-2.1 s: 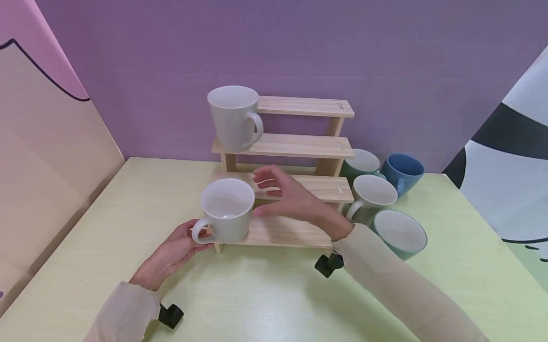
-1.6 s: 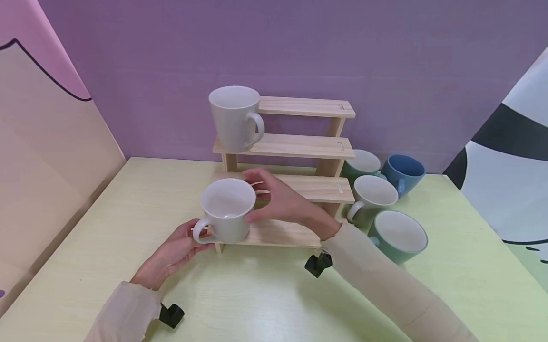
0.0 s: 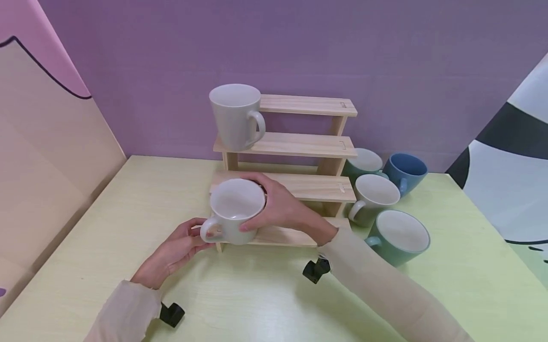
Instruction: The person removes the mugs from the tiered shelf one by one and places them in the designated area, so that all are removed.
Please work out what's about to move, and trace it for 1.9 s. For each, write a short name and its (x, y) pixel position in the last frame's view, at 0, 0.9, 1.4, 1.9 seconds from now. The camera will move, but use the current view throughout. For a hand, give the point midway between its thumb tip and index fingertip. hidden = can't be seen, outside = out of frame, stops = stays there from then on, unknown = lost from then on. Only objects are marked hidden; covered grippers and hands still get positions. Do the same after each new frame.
white mug: (237, 212) (267, 211) (286, 208) (312, 203)
right hand: (250, 202) (281, 200) (301, 197) (328, 193)

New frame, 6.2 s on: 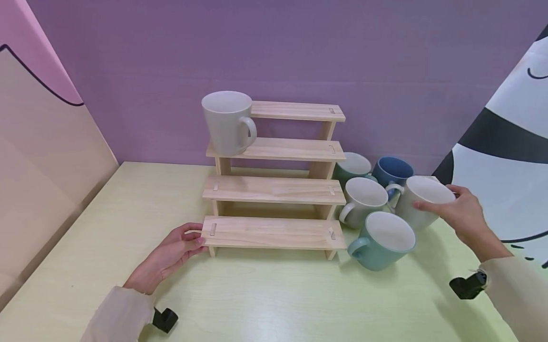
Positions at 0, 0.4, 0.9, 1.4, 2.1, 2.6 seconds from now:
white mug: (423, 202) (415, 205) stops
right hand: (438, 192) (428, 198) (425, 200) (426, 200) (438, 185) (422, 164)

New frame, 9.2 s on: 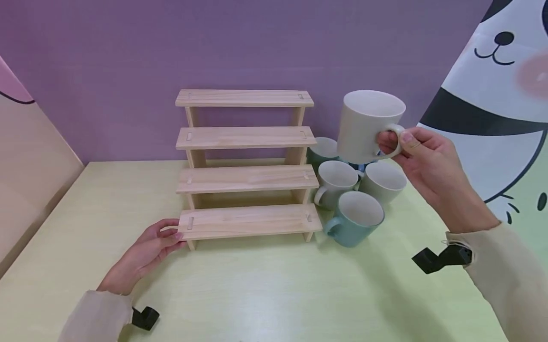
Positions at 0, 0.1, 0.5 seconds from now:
tall off-white mug: (369, 127) (377, 132) (403, 148)
right hand: (401, 137) (408, 140) (431, 159)

